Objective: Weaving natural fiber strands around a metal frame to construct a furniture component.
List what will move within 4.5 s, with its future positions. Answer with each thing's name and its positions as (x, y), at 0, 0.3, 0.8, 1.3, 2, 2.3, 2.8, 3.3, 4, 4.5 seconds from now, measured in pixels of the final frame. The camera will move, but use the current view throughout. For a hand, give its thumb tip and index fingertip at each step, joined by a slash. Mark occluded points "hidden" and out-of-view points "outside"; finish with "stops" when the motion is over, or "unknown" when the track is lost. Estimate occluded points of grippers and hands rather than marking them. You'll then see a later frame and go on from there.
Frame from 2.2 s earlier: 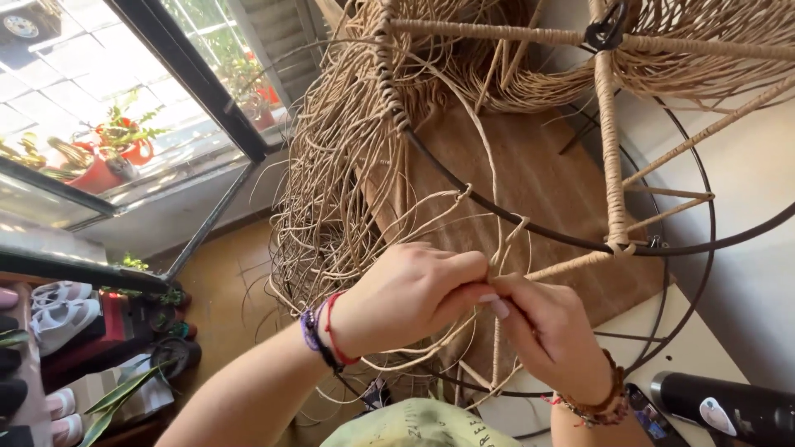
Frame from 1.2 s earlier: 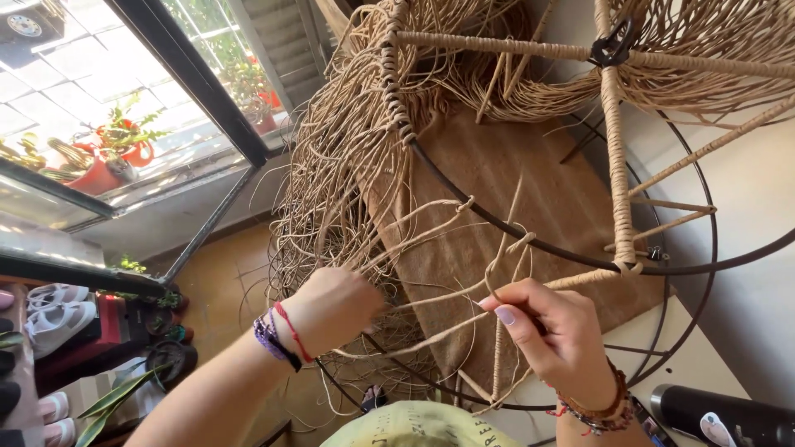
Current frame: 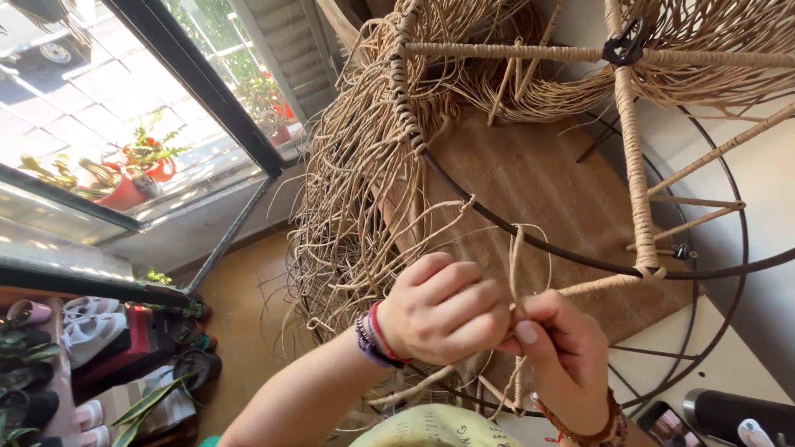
tan fiber cord: (514, 304) (491, 270) (504, 247) (505, 243) (498, 305) (500, 302) (505, 261) (461, 253) (410, 253) hidden
tan fiber cord: (412, 236) (412, 236) (412, 236) (412, 236) (412, 236) (412, 236) (412, 236) (418, 194) (402, 238) hidden
left hand: (507, 331)/(493, 312) (491, 288)/(481, 257) (472, 170)/(485, 192) (460, 143)/(478, 176) (459, 361)/(482, 342) (440, 306)/(464, 288) (520, 236)/(524, 263) (432, 152)/(465, 143) (327, 276)/(344, 281) (368, 420)/(376, 424)
right hand: (521, 322)/(511, 331) (523, 321)/(513, 305) (532, 313)/(511, 308) (536, 317)/(517, 314) (497, 327)/(464, 304) (495, 317)/(484, 344) (475, 332)/(475, 321) (472, 337)/(469, 293) (363, 300)/(365, 282) (409, 418)/(446, 387)

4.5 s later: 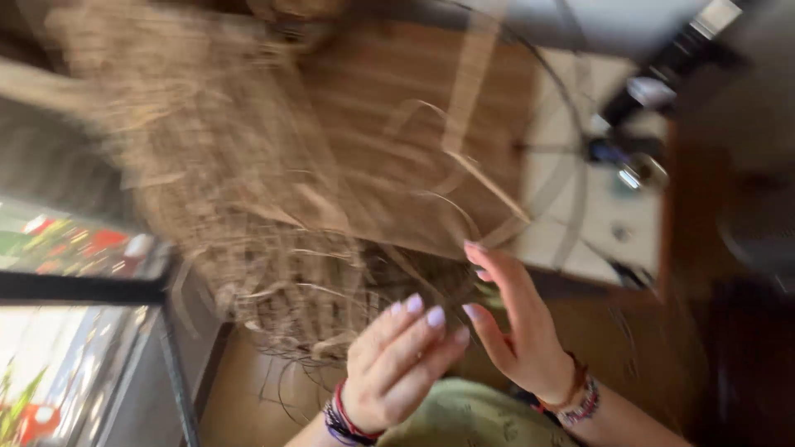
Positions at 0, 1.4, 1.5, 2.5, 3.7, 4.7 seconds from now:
long tan fiber strands: hidden hidden hidden (728, 268) outside outside
left hand: (450, 344)/(460, 336) (742, 299)/(751, 281) (728, 286)/(732, 273) (707, 280)/(697, 285) outside outside
right hand: (475, 306)/(475, 253) (747, 308)/(761, 286) (733, 298)/(746, 278) (750, 272)/(740, 263) outside outside

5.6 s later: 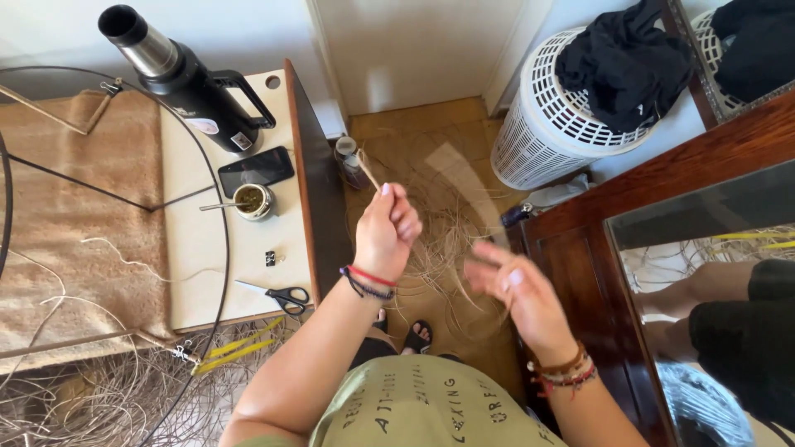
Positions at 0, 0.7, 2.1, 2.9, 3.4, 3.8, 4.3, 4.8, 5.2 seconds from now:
long tan fiber strands: (416, 236) (513, 257) (504, 256) (512, 264) (440, 283) (498, 259) (501, 250) (436, 241) (459, 202)
left hand: (397, 192)/(416, 199) (452, 259)/(459, 278) (472, 287)/(483, 278) (473, 280)/(476, 291) (379, 194)/(396, 195) (484, 314)/(485, 298) (482, 301)/(487, 314) (405, 174)/(422, 191) (450, 262)/(467, 242)
right hand: (507, 271)/(502, 289) (521, 238)/(514, 260) (513, 251)/(516, 275) (533, 243)/(529, 268) (510, 307)/(510, 318) (506, 253)/(506, 276) (511, 242)/(509, 264) (500, 284)/(471, 278) (475, 208)/(474, 230)

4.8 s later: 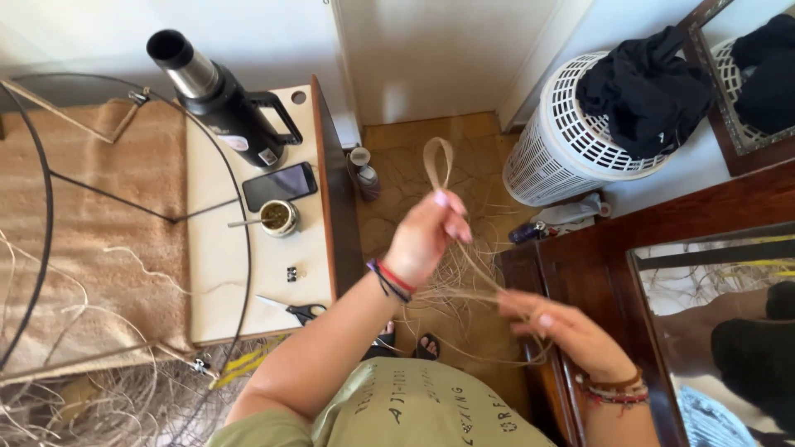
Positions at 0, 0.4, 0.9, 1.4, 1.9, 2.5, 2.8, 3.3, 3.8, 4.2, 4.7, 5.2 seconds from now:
long tan fiber strands: (472, 267) (494, 227) (467, 222) (472, 206) (454, 264) (334, 363) (313, 389) (303, 411) (301, 419) (296, 367) (281, 383) (274, 400)
left hand: (443, 198)/(460, 216) (483, 287)/(500, 267) (414, 191)/(434, 204) (504, 256)/(505, 264) (327, 266)/(331, 261) (297, 370)/(324, 332) (202, 400)/(245, 361) (207, 415)/(252, 401) (274, 446)/(278, 424) (170, 441)/(170, 415) outside/(168, 441) outside/(236, 424)
right hand: (538, 315)/(505, 304) (511, 235)/(509, 256) (554, 206)/(554, 231) (479, 202)/(482, 221) (475, 250)/(477, 261) (369, 367)/(370, 377) (378, 386)/(371, 390) (358, 411)/(351, 412) (325, 404)/(329, 408) (378, 361)/(374, 362) (355, 368)/(349, 363) (306, 398)/(302, 387)

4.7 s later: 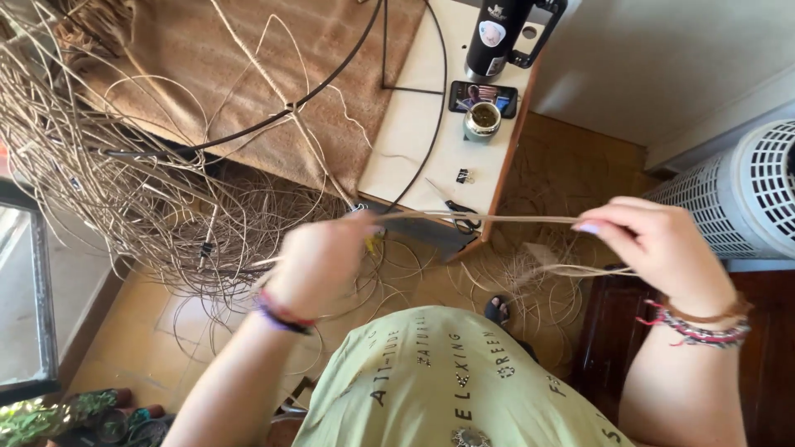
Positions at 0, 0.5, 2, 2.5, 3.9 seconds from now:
long tan fiber strands: (503, 219) (502, 224) (488, 233) (480, 214) (433, 228)
left hand: (354, 243)/(373, 225) (443, 256)/(445, 235) (356, 276)/(357, 239) (321, 234)/(316, 241) (350, 257)/(342, 252)
right hand: (583, 233)/(570, 230) (540, 232)/(530, 226) (530, 249)/(522, 241) (564, 222)/(556, 227) (492, 225)/(490, 230)

